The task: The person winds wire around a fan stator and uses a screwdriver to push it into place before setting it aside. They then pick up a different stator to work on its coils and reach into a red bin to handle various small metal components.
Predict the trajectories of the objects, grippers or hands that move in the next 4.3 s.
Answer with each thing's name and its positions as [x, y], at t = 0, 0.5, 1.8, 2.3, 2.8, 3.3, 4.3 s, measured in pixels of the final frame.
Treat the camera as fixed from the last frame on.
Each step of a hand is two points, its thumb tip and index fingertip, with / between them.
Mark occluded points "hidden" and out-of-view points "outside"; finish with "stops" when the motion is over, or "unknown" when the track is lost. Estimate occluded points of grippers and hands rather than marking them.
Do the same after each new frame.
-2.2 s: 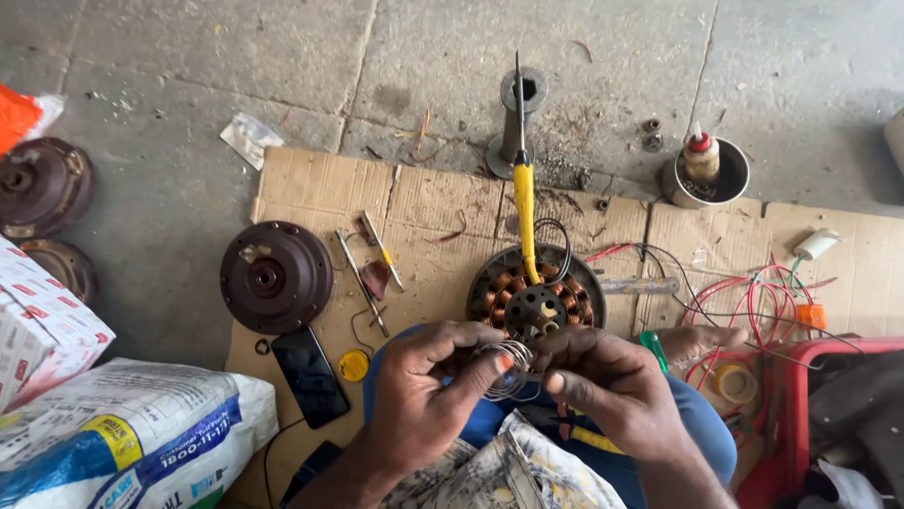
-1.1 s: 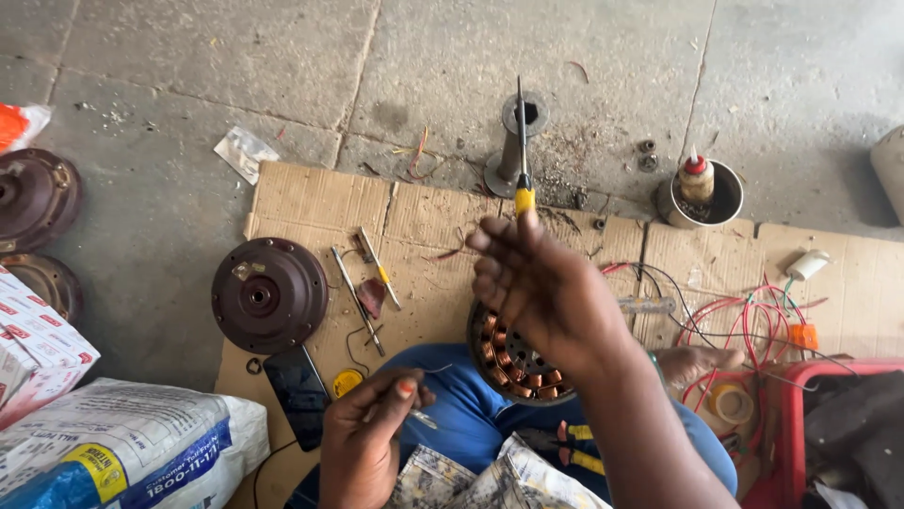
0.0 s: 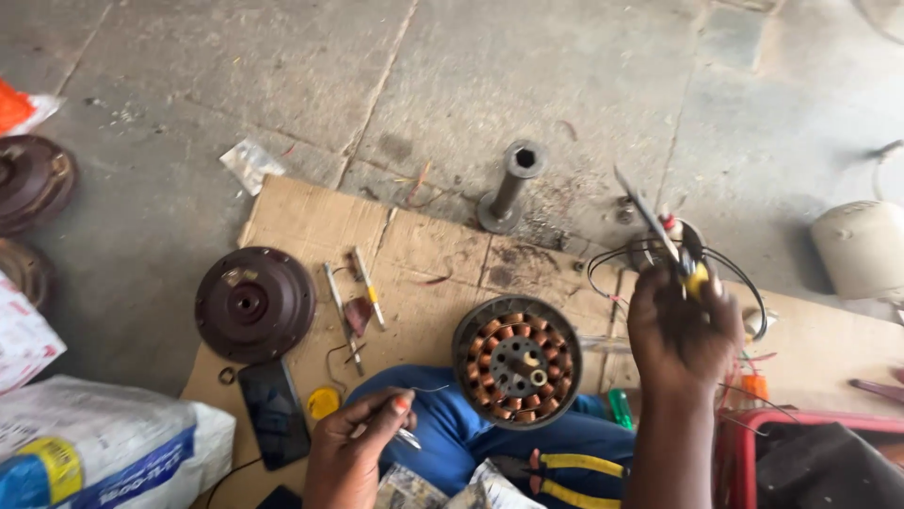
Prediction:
yellow-handled soldering iron: [692, 274] [739, 375] [660, 363] [658, 362] stops
coil of solder wire: [403, 427] [410, 423] [527, 334] stops
left hand: [400, 406]/[407, 395] [409, 405]/[411, 397] [560, 326]/[561, 324] [554, 326]/[554, 325] stops
right hand: [717, 285]/[705, 262] [754, 366]/[713, 361] [671, 350]/[649, 367] [666, 349]/[649, 365] stops

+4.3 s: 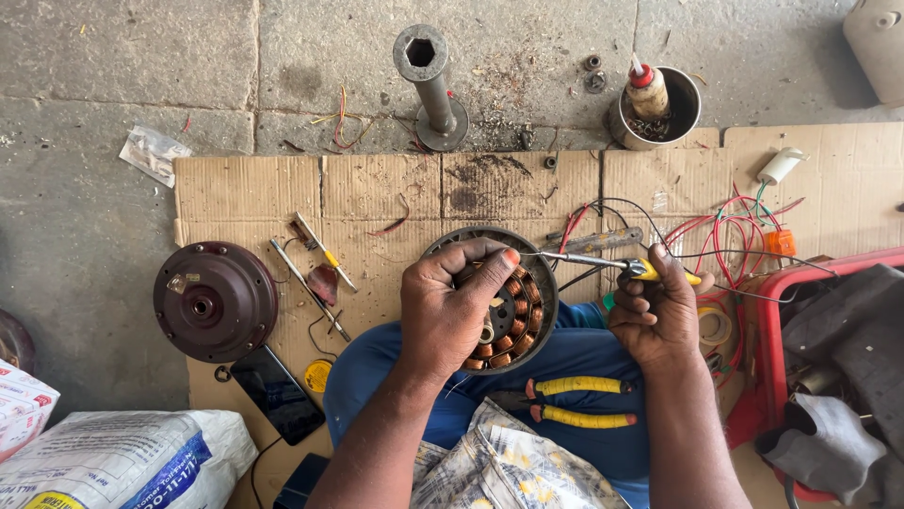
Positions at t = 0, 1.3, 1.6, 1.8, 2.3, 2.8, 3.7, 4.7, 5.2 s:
yellow-handled soldering iron: [644, 269] [645, 272] [645, 273] [644, 273] [646, 273] [688, 303] [661, 344] [654, 357] [652, 360]
coil of solder wire: [473, 273] [476, 275] [476, 276] [476, 277] [468, 278] [411, 312] [397, 328] [398, 346] [397, 349]
left hand: [509, 258]/[510, 253] [516, 262]/[517, 256] [517, 262]/[518, 257] [516, 263]/[517, 258] [508, 263]/[509, 256] [442, 294]/[442, 285] [417, 298]/[425, 295] [428, 320]/[432, 312] [428, 324]/[432, 315]
right hand: [663, 251]/[645, 271] [664, 251]/[644, 274] [664, 253]/[645, 276] [664, 253]/[644, 277] [665, 254]/[646, 277] [710, 285]/[685, 302] [678, 335]/[676, 343] [673, 353]/[671, 356] [670, 356]/[669, 361]

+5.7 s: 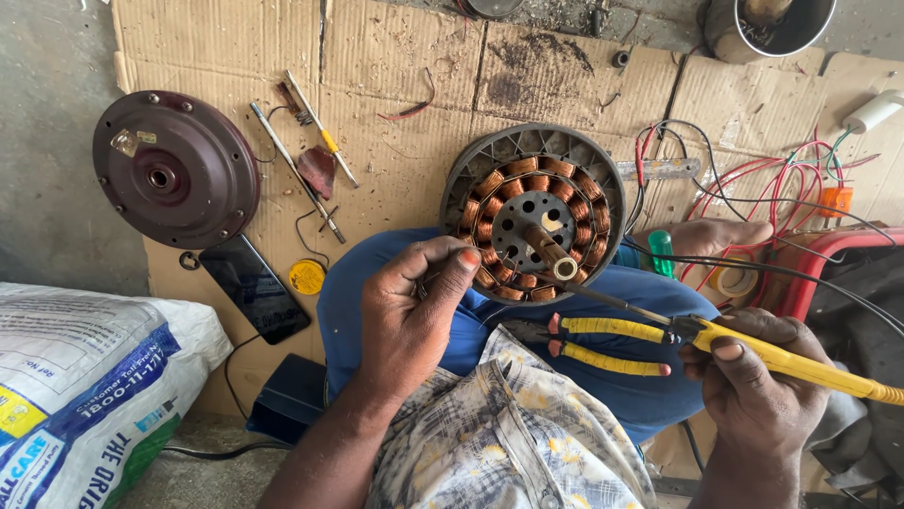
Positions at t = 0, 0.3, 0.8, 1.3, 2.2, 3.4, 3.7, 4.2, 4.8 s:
yellow-handled soldering iron: [709, 335] [710, 334] [745, 350] [749, 345] [736, 327] [728, 326] [730, 323] [736, 328] [737, 328]
coil of solder wire: [428, 287] [423, 283] [493, 260] [502, 259] [511, 263] [513, 263] [476, 258] [444, 327] [508, 297]
fan stator with copper coils: [534, 223] [534, 223] [517, 224] [515, 228] [519, 227] stops
left hand: [469, 263]/[474, 252] [460, 252]/[467, 233] [535, 276]/[544, 228] [536, 276]/[545, 241] [530, 283]/[555, 248] [544, 290]/[561, 247] [525, 284]/[524, 233] [493, 297]/[494, 286] [541, 280]/[533, 281]
right hand: [733, 342]/[731, 343] [736, 344]/[733, 344] [771, 362]/[766, 355] [777, 359]/[773, 354] [765, 332]/[766, 329] [753, 331]/[753, 323] [755, 327]/[755, 322] [763, 332]/[763, 327] [765, 335]/[761, 325]

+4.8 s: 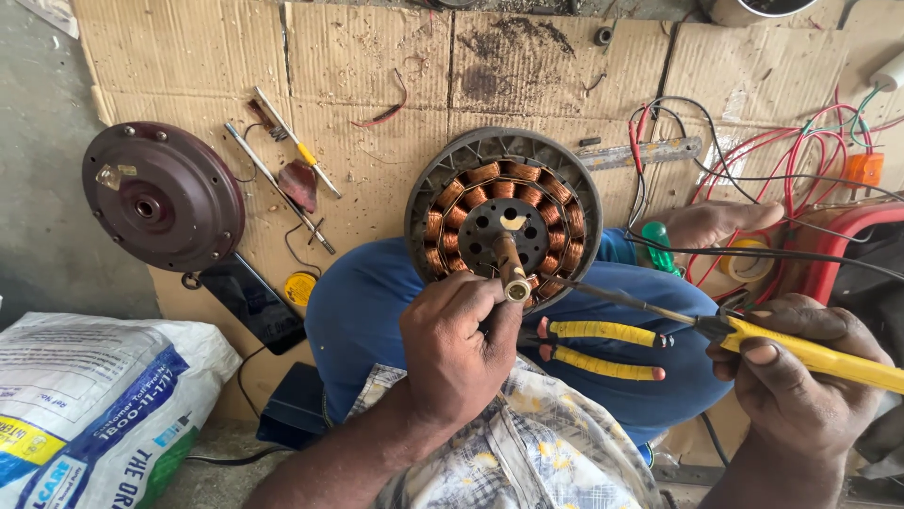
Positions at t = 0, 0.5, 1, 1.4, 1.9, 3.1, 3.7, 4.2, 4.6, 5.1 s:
right hand: [766, 344]/[764, 332] [759, 342]/[760, 330] [758, 343]/[758, 331] [757, 348]/[758, 336] [758, 352]/[759, 337] [751, 360]/[756, 344] [755, 357]/[757, 337] stops

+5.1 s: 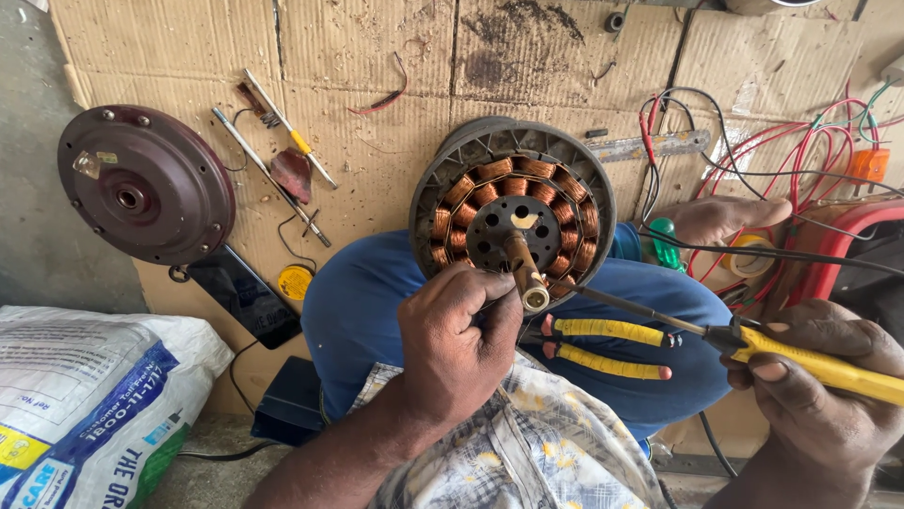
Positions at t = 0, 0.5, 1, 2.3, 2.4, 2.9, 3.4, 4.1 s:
right hand: [772, 361]/[783, 335] [769, 364]/[780, 336] [761, 364]/[778, 340] [758, 364]/[770, 362] [758, 368]/[771, 361] [761, 369]/[774, 352] [765, 371]/[778, 350] [765, 356]/[777, 327]

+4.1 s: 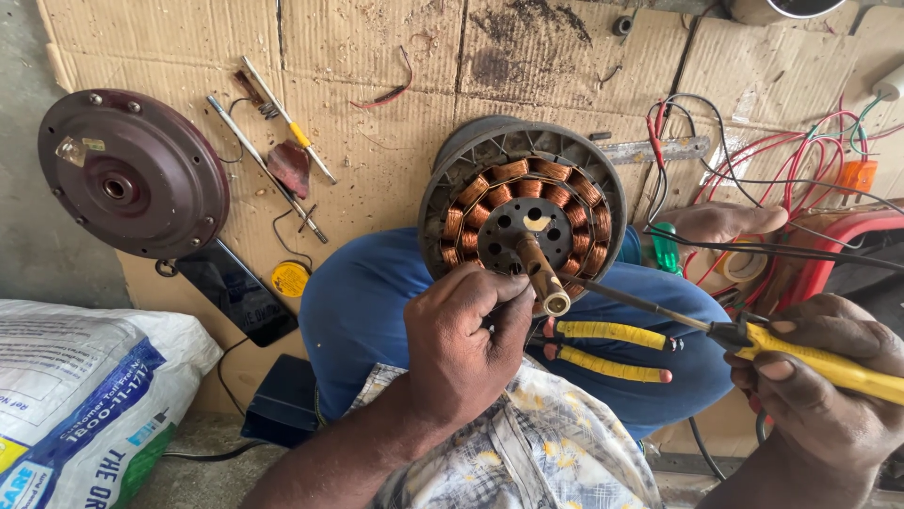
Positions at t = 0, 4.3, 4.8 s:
coil of solder wire: [493, 311] outside outside
left hand: [530, 286]/[521, 284] outside outside

